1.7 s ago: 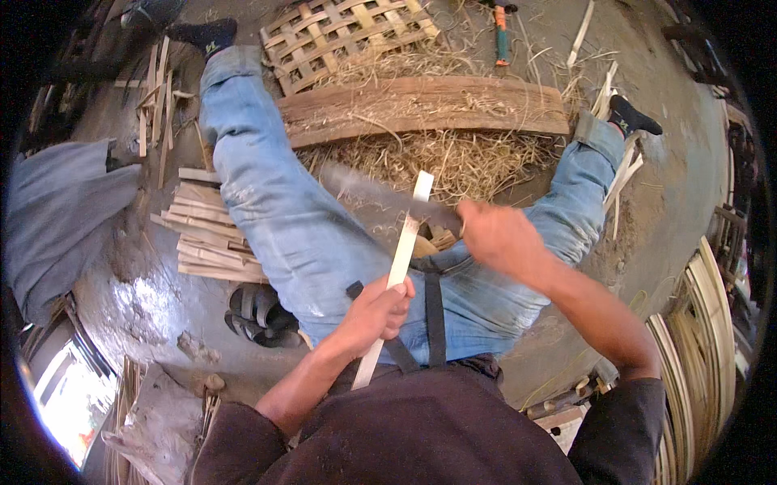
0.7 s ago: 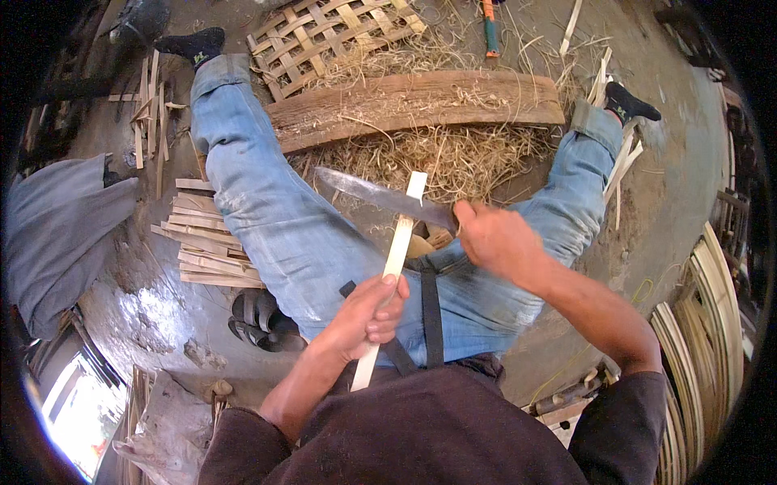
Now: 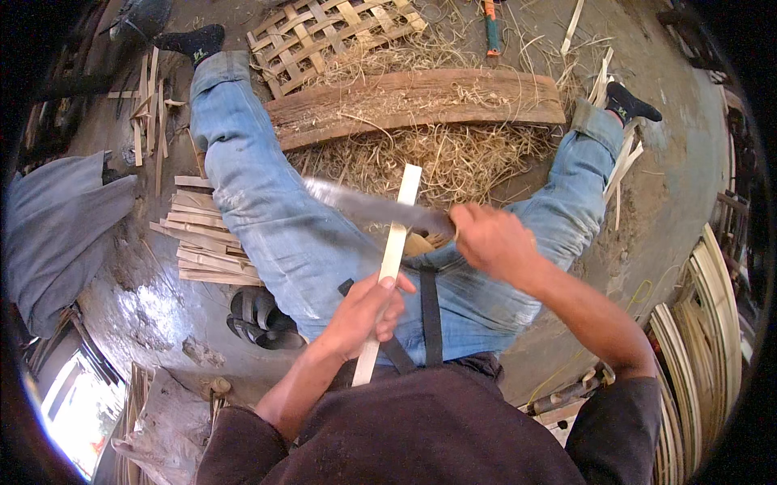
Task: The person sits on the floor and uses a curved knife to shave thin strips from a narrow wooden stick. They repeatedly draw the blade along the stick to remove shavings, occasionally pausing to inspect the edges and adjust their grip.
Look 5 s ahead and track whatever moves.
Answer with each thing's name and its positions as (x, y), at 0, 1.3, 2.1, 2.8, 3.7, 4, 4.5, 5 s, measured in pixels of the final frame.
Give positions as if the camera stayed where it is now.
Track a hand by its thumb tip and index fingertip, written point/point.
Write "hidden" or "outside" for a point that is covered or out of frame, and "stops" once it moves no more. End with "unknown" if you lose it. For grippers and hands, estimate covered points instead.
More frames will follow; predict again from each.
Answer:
curved knife with wooden handle: (407, 216) (388, 232) (413, 185) (416, 197) (417, 193) (430, 160) (387, 226) (408, 218)
left hand: (392, 274)/(409, 290) (383, 267)/(403, 268) (392, 275)/(411, 279) (387, 264)/(403, 288) (391, 264)/(410, 282) (403, 274)/(424, 274) (396, 261)/(414, 263) (397, 264)/(410, 274)
right hand: (453, 235)/(461, 216) (446, 242)/(450, 230) (465, 214)/(471, 201) (472, 222)/(474, 209) (471, 207)/(475, 192) (407, 212)/(423, 193) (448, 250)/(454, 231) (470, 232)/(468, 216)

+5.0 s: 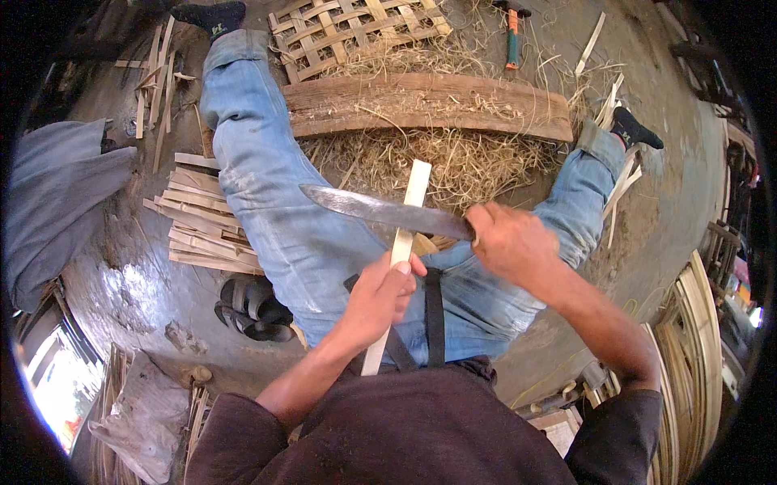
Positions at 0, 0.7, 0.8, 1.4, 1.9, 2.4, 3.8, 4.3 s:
curved knife with wooden handle: (419, 219) (418, 197) (413, 223) (439, 172) (461, 162) (464, 160) (457, 146) (424, 235)
left hand: (407, 263)/(417, 274) (404, 256)/(413, 269) (408, 263)/(418, 276) (420, 264)/(427, 278) (414, 262)/(423, 278) (415, 268)/(424, 283) (397, 248)/(415, 235) (405, 260)/(411, 238)
right hand: (477, 238)/(478, 222) (480, 221)/(483, 210) (481, 232)/(482, 224) (497, 207)/(502, 196) (508, 211)/(511, 202) (509, 210)/(514, 201) (493, 205)/(496, 178) (485, 257)/(486, 244)

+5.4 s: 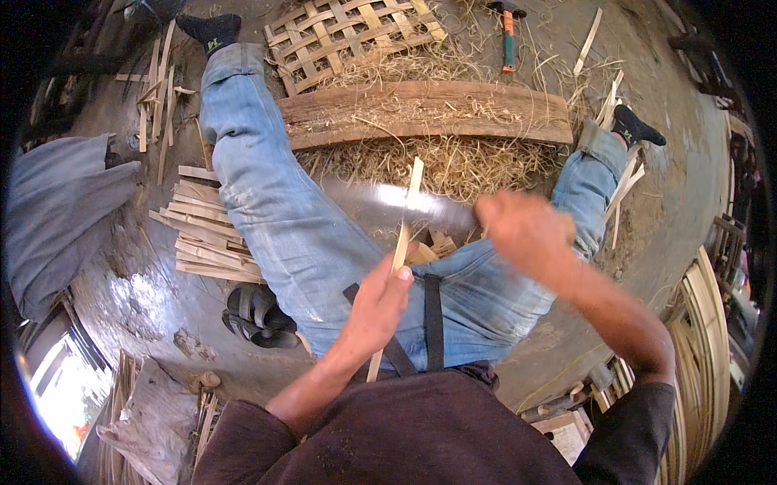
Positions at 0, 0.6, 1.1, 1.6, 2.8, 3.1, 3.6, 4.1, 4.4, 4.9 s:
curved knife with wooden handle: (437, 209) (435, 195) (416, 240) (425, 236) (386, 185) (409, 229) (534, 124) (427, 196) (434, 188) (413, 227)
narrow pale bamboo stick: (397, 267) (390, 267) (391, 270) (392, 268) (384, 267) (390, 270) (398, 281) (388, 276) stops
left hand: (406, 269)/(408, 248) (394, 263)/(413, 253) (393, 267)/(411, 261) (394, 266)/(413, 256) (389, 268)/(410, 259) (396, 272)/(414, 262) (403, 286)/(421, 276) (389, 271)/(421, 282) (383, 272)/(420, 288) (390, 271)/(398, 254)
right hand: (494, 211)/(495, 205) (486, 215)/(488, 205) (468, 245)/(471, 237) (478, 237)/(481, 226) (429, 228)/(442, 212) (459, 243)/(463, 230) (537, 155)/(544, 142) (486, 218)/(488, 203) (484, 220)/(489, 203) (475, 232)/(476, 218)

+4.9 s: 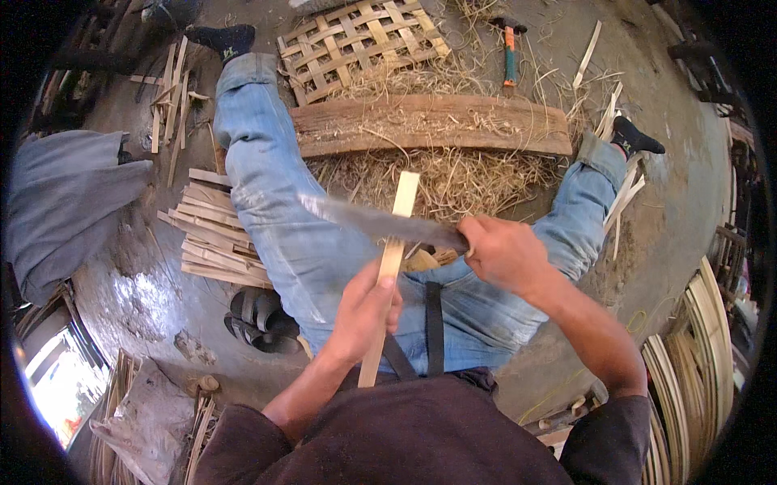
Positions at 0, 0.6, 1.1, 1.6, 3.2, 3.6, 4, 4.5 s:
curved knife with wooden handle: (415, 230) (417, 219) (413, 230) (422, 167) (450, 148) (495, 157) (477, 163) (445, 123)
narrow pale bamboo stick: (388, 276) (383, 270) (389, 268) (394, 268) (384, 275) (221, 133) (351, 162) (338, 135)
left hand: (391, 270)/(400, 256) (378, 254)/(403, 247) (381, 259)/(409, 260) (388, 261)/(415, 261) (386, 249)/(410, 264) (140, 142)/(194, 95) (292, 187)/(297, 138) (226, 181)/(217, 146)
right hand: (475, 235)/(476, 222) (466, 229)/(472, 217) (477, 228)/(481, 218) (468, 211)/(473, 198) (488, 200)/(494, 185) (462, 181)/(471, 180) (441, 156)/(447, 160) (412, 123)/(421, 124)

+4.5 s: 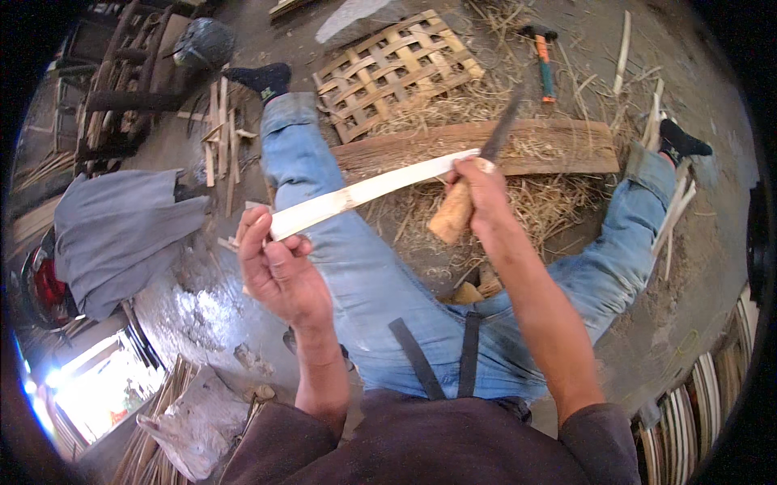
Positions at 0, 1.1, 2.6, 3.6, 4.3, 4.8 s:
curved knife with wooden handle: (486, 158) (404, 250) (391, 233) (397, 226) (385, 226) (405, 208)
narrow pale bamboo stick: (374, 188) (397, 187) (415, 192) (423, 193) (418, 198) (423, 193)
left hand: (267, 252)/(257, 216) (334, 240)/(309, 207) (358, 251)/(320, 213) (378, 249)/(336, 218) (374, 231)/(338, 205) (369, 213)/(337, 189)
right hand: (453, 161)/(461, 160) (410, 322)/(427, 288) (432, 306)/(438, 276) (440, 300)/(452, 272) (437, 293)/(449, 268) (433, 285)/(447, 258)

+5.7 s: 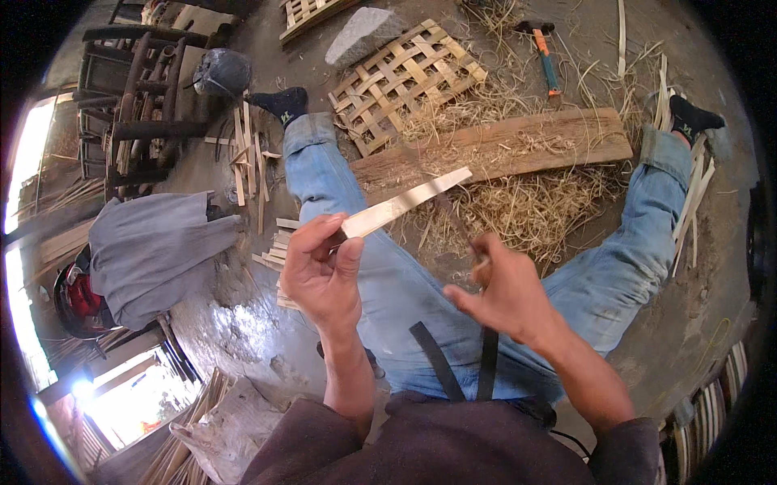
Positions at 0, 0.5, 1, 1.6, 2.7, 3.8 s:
curved knife with wooden handle: (452, 216) (379, 255) (409, 233) (407, 238) (407, 246) (382, 227)
narrow pale bamboo stick: (407, 200) (410, 201) (418, 203) (418, 207) (408, 205) (387, 188)
left hand: (352, 244)/(326, 221) (357, 251)/(329, 230) (372, 249)/(338, 225) (374, 246)/(343, 226) (366, 244)/(334, 225) (360, 212)/(329, 192)
right hand: (451, 290)/(471, 260) (440, 306)/(447, 279) (460, 285)/(467, 267) (462, 284)/(473, 264) (456, 314)/(466, 286) (433, 297)/(441, 269)

